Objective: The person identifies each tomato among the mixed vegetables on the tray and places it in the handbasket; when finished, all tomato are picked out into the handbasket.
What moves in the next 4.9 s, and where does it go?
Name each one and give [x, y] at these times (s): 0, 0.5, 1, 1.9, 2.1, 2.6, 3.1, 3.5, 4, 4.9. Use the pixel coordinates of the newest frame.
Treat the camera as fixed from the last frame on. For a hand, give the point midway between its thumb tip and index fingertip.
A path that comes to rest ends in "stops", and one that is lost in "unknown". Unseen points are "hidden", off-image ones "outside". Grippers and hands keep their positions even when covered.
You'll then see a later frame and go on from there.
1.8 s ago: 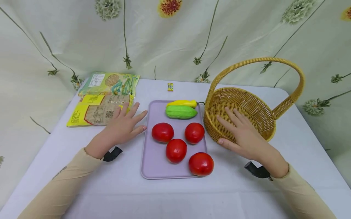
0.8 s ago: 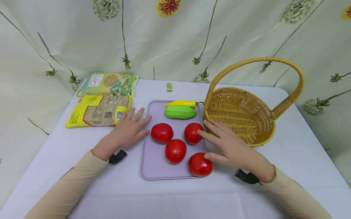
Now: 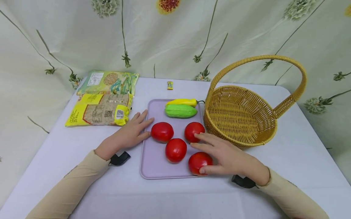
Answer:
red tomato: [200, 164] [200, 164] [200, 164] [200, 165] [200, 165] [208, 153] [223, 131] [229, 119] [230, 116] [226, 121]
right hand: [188, 158] [188, 167] [188, 169] [187, 169] [187, 168] [195, 156] [212, 132] [217, 118] [219, 113] [216, 118]

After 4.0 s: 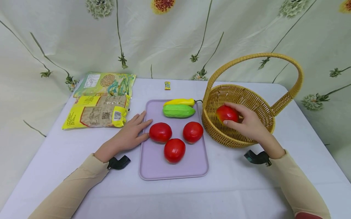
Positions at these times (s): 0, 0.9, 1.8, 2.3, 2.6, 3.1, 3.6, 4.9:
red tomato: [228, 114] [224, 120] [222, 122] stops
right hand: [217, 112] [214, 117] [213, 117] [214, 116] [215, 115] [211, 111] [190, 124] [177, 135]

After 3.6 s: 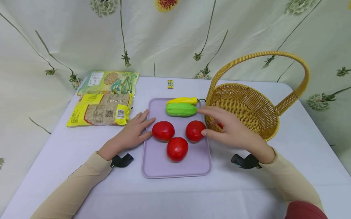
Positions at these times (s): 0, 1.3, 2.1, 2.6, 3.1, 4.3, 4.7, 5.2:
red tomato: [196, 131] [191, 132] [190, 133] [190, 133] [190, 132] [201, 123] [223, 114] [239, 112]
right hand: [193, 123] [180, 134] [177, 135] [178, 134] [178, 133] [190, 123] [212, 113] [228, 110]

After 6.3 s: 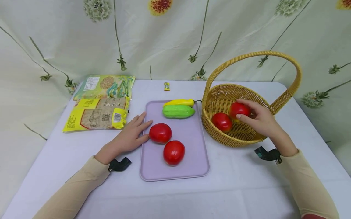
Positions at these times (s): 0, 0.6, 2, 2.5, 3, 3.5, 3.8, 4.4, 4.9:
red tomato: [240, 111] [240, 114] [239, 119] stops
right hand: [230, 108] [228, 111] [227, 116] [227, 115] [227, 115] [227, 115] [226, 114] [218, 112] [198, 120]

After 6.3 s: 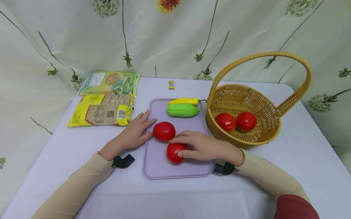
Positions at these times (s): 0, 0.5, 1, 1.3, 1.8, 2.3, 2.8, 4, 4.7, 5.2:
red tomato: [177, 152] [177, 153] [178, 153] [179, 153] [180, 154] [181, 154] [182, 154] [192, 142] [222, 127] [238, 126]
right hand: [167, 149] [166, 156] [168, 155] [169, 156] [168, 159] [171, 159] [171, 159] [180, 145] [212, 129] [226, 126]

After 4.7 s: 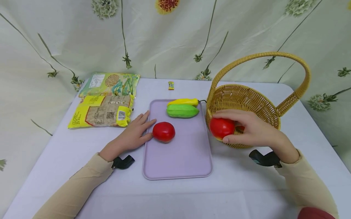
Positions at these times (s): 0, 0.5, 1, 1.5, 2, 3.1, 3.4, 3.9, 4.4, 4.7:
red tomato: [222, 127] [238, 126] [242, 126] [243, 125] [242, 126] [244, 127] [244, 127] [242, 128] [239, 130] [238, 130]
right hand: [211, 129] [226, 126] [230, 126] [231, 125] [230, 126] [233, 129] [233, 130] [231, 131] [229, 132] [228, 133]

